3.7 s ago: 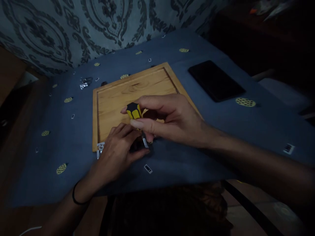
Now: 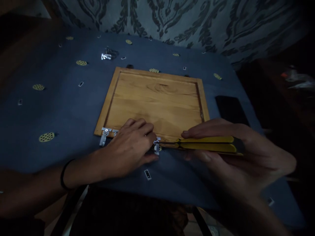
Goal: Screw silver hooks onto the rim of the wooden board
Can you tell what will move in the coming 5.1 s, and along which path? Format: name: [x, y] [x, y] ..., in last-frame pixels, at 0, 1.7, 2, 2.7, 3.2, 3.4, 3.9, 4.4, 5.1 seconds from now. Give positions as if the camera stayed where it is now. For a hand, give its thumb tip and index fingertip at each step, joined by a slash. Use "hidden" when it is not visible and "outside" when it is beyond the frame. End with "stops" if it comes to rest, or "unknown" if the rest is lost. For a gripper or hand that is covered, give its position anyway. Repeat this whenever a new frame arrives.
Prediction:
yellow and black screwdriver: [199, 144] [203, 145] [201, 144] [217, 140] [206, 146] [205, 145] [209, 146] [218, 143] [209, 153]
right hand: [184, 144]/[191, 134] [183, 149]/[188, 137] [180, 152]/[177, 135] [203, 141]/[195, 133] [181, 149]/[184, 142] [177, 148]/[177, 135] [175, 150]/[185, 148] [192, 145]/[192, 134] [184, 155]/[184, 144]

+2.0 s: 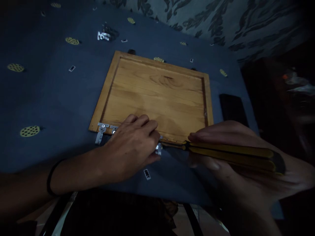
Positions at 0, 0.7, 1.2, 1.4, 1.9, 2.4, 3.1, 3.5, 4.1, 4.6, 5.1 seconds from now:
yellow and black screwdriver: [220, 152] [236, 147] [228, 155] [225, 154] [228, 154] [239, 151] [228, 162] [227, 155] [230, 149] [238, 145] [228, 147]
right hand: [189, 156]/[192, 139] [218, 146]/[208, 136] [195, 156]/[197, 147] [187, 153]/[190, 139] [185, 154]/[196, 153] [202, 150]/[207, 137] [197, 162]/[194, 147] [191, 156]/[196, 139] [197, 147]/[213, 139] [205, 143]/[220, 136] [202, 149]/[210, 140]

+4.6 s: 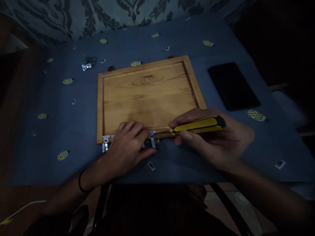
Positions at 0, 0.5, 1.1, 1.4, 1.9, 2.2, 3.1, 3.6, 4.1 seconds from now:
yellow and black screwdriver: [190, 127] [187, 130] [175, 135] [190, 131] [190, 132] [197, 127] [198, 133] [193, 133] [174, 134]
right hand: [171, 132]/[175, 124] [171, 137]/[172, 129] [161, 143]/[166, 135] [171, 134]/[178, 131] [179, 134]/[178, 123] [193, 128]/[190, 120] [188, 135]/[185, 126] [182, 136]/[180, 128] [165, 143]/[157, 133]

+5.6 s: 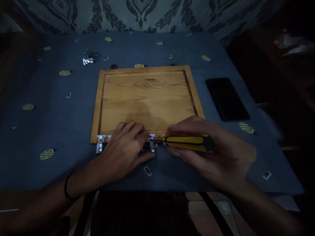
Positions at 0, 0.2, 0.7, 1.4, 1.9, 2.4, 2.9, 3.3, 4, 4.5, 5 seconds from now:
yellow and black screwdriver: [184, 142] [181, 143] [189, 137] [190, 136] [184, 142] [186, 140] [188, 139] [181, 142] [216, 142] [194, 144] [193, 144]
right hand: [164, 146]/[163, 136] [167, 147]/[160, 138] [173, 141]/[180, 130] [172, 142]/[175, 132] [172, 147]/[166, 134] unknown

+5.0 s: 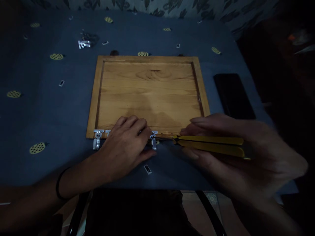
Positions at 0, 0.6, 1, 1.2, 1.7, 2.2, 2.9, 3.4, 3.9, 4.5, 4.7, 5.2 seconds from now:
yellow and black screwdriver: [206, 146] [204, 147] [204, 147] [203, 150] [215, 150] [213, 145] [200, 149] [219, 141] [208, 143] [204, 145] [203, 150] [202, 150]

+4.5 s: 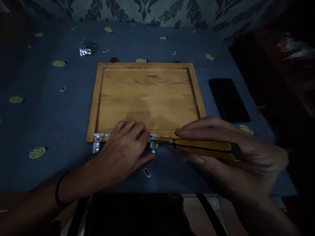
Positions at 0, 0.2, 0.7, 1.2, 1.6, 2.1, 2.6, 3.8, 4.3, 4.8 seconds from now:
yellow and black screwdriver: [198, 147] [197, 152] [196, 152] [221, 153] [211, 149] [204, 147] [197, 151] [194, 152] [209, 149] [199, 147]
right hand: [176, 149]/[178, 138] [170, 151]/[180, 147] [173, 151]/[171, 143] [188, 153]/[198, 141] [183, 150]/[193, 136] [177, 148]/[177, 138] [177, 151]/[176, 140] [172, 151]/[176, 147] [182, 152]/[185, 139] [173, 148]/[182, 141]

